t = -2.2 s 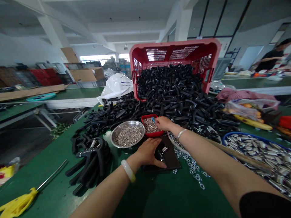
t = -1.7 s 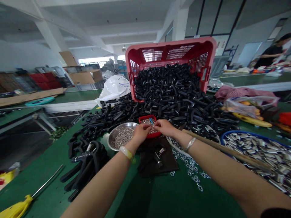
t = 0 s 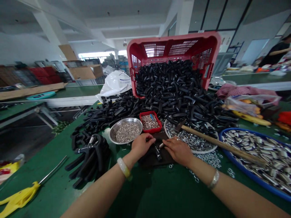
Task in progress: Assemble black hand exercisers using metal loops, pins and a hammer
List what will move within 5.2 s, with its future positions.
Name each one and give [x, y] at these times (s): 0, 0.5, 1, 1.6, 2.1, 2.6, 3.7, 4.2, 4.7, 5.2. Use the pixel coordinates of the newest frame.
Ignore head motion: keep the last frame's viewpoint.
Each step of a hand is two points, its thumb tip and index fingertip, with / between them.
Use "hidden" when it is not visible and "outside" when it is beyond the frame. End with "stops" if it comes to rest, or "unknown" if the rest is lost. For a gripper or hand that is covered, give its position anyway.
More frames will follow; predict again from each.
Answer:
black hand exerciser: [154, 152] [157, 153] [157, 148] [156, 149] [156, 148] [155, 149] [152, 151] [152, 151] [148, 152] [150, 151]
small blue-handled tool: [151, 117] [151, 117] [151, 117] [151, 117] [151, 117] hidden [164, 132] [164, 129] [153, 134] [159, 127]
left hand: [154, 140]/[153, 141] [158, 147]/[155, 146] [162, 152]/[156, 144] [155, 142]/[149, 143] [153, 140]/[149, 135] stops
right hand: [167, 147]/[162, 141] [167, 149]/[162, 141] [167, 146]/[163, 141] [164, 141]/[163, 141] [152, 121]/[154, 120] unknown

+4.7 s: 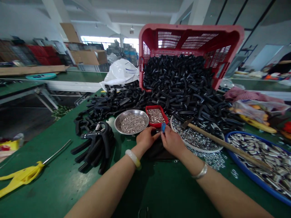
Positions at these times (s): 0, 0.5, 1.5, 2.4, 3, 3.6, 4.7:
small blue-handled tool: [163, 128] [169, 122] [149, 113] stops
left hand: [159, 134]/[156, 130] [159, 134]/[155, 130] [136, 123]/[134, 124] [137, 126]/[136, 125] [138, 123]/[138, 124] [148, 122]/[148, 121] [162, 134]/[161, 133]
right hand: [163, 133]/[163, 130] [165, 122]/[164, 123] [139, 123]/[139, 122] [144, 121]/[142, 120] [170, 133]/[171, 133] [173, 133]/[171, 133] [173, 134]/[171, 135]

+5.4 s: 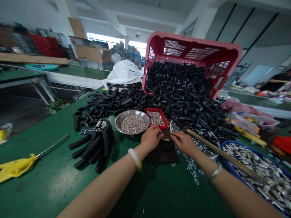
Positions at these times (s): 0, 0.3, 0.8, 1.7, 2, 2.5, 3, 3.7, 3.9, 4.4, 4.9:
black hand exerciser: [162, 146] [162, 146] [162, 146] [162, 146] [162, 146] [162, 146] [162, 146] [157, 144] stops
left hand: [163, 134]/[162, 134] [166, 129]/[164, 133] [162, 135]/[161, 135] [164, 137]/[163, 140] [160, 140]/[161, 141] [155, 143]/[156, 142] [152, 141]/[153, 141] [153, 138]/[154, 137] [153, 137]/[153, 137] [152, 138]/[153, 137] [154, 137]/[157, 132]
right hand: [170, 136]/[168, 135] [165, 132]/[163, 130] [166, 137]/[165, 137] [164, 137]/[163, 138] [168, 166]/[165, 166] [162, 169]/[159, 169] [163, 167]/[161, 167] [164, 140]/[162, 139] [163, 140]/[161, 140] [164, 140]/[162, 140] [166, 145]/[161, 141]

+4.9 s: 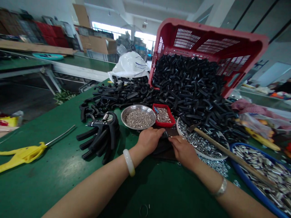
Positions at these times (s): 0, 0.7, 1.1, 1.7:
black hand exerciser: [164, 142] [173, 148] stops
left hand: [161, 135]/[164, 130] [169, 140]/[183, 136] [165, 142]/[177, 138] [169, 138]/[178, 131]
right hand: [173, 143]/[168, 139] [178, 152]/[173, 143] stops

